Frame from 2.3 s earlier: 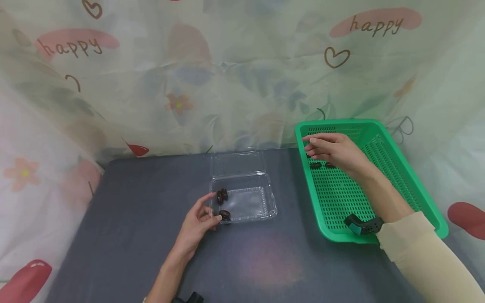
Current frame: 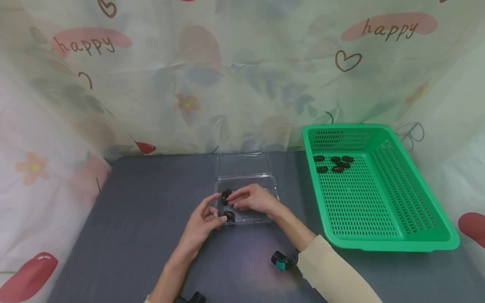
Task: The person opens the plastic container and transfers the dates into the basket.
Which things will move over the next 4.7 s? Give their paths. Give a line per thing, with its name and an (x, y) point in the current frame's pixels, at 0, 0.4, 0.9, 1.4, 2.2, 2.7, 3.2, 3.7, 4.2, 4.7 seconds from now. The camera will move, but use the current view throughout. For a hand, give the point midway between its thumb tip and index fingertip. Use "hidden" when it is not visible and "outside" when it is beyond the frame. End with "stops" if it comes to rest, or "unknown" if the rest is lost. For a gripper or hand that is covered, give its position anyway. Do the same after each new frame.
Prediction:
dark brown date: (229, 214) (229, 214) (229, 215) (226, 213) (230, 196) (257, 177) (292, 156) (319, 148) (337, 152) (346, 163)
right hand: (231, 201) (231, 209) (231, 214) (228, 210) (233, 192) (258, 175) (291, 157) (319, 146) (337, 151) (344, 161)

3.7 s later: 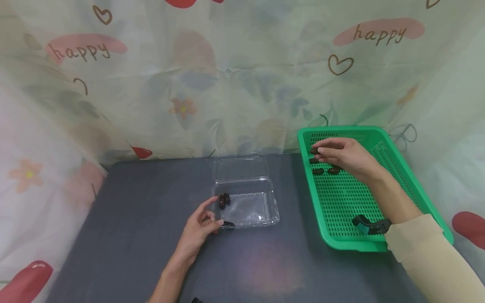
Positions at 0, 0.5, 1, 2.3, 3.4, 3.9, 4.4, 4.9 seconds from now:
dark brown date: (314, 151) (332, 154) (342, 165) (333, 181) stops
right hand: (314, 148) (332, 153) (339, 163) (336, 178) (312, 166) (277, 187) (245, 202) (232, 208)

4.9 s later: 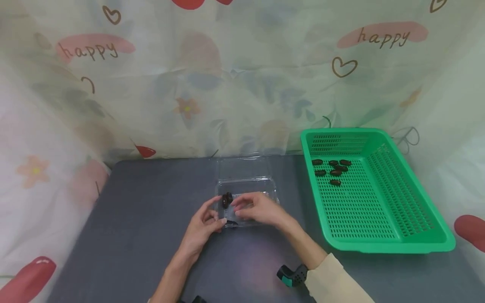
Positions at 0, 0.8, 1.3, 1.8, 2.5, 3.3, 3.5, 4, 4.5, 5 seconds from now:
dark brown date: (231, 222) (229, 222) (230, 219) (234, 202) (280, 179) (330, 188) (330, 187) (330, 190) (330, 189) (327, 192)
right hand: (234, 208) (229, 219) (229, 215) (231, 202) (278, 178) (328, 185) (329, 184) (330, 187) stops

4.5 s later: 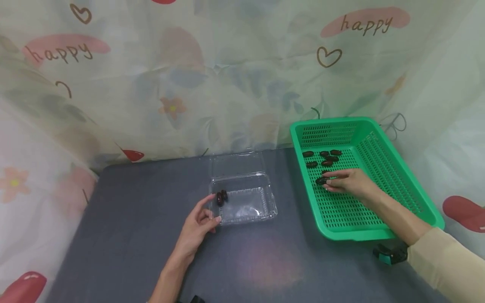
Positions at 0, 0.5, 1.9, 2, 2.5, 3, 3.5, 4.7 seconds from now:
right hand: (322, 179) (321, 181) (322, 170) (319, 173) (298, 179) (262, 185) (235, 192) (225, 196)

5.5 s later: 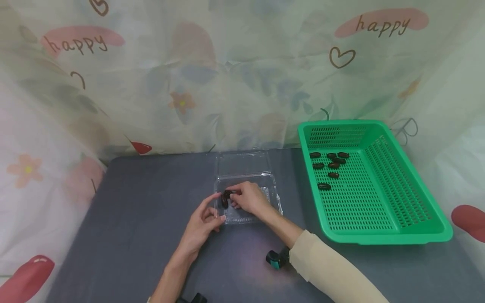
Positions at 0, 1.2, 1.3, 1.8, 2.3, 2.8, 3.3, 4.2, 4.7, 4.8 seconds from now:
dark brown date: (229, 194) (240, 193) (246, 192) (274, 189) (304, 181) (330, 178) (340, 179) (341, 181) (339, 185) (338, 185)
right hand: (229, 191) (242, 190) (248, 190) (273, 188) (301, 181) (325, 177) (336, 177) (339, 179) (336, 183) (337, 183)

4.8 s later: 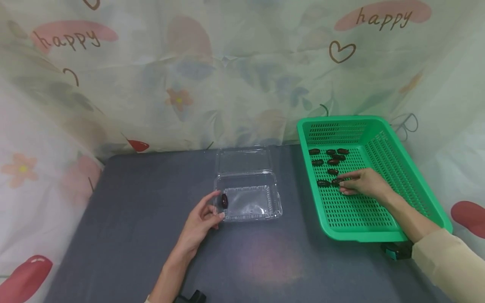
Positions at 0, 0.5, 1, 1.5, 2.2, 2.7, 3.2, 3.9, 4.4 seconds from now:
right hand: (336, 180) (338, 177) (337, 173) (322, 176) (279, 183) (250, 194) (234, 197) (227, 197) (225, 200)

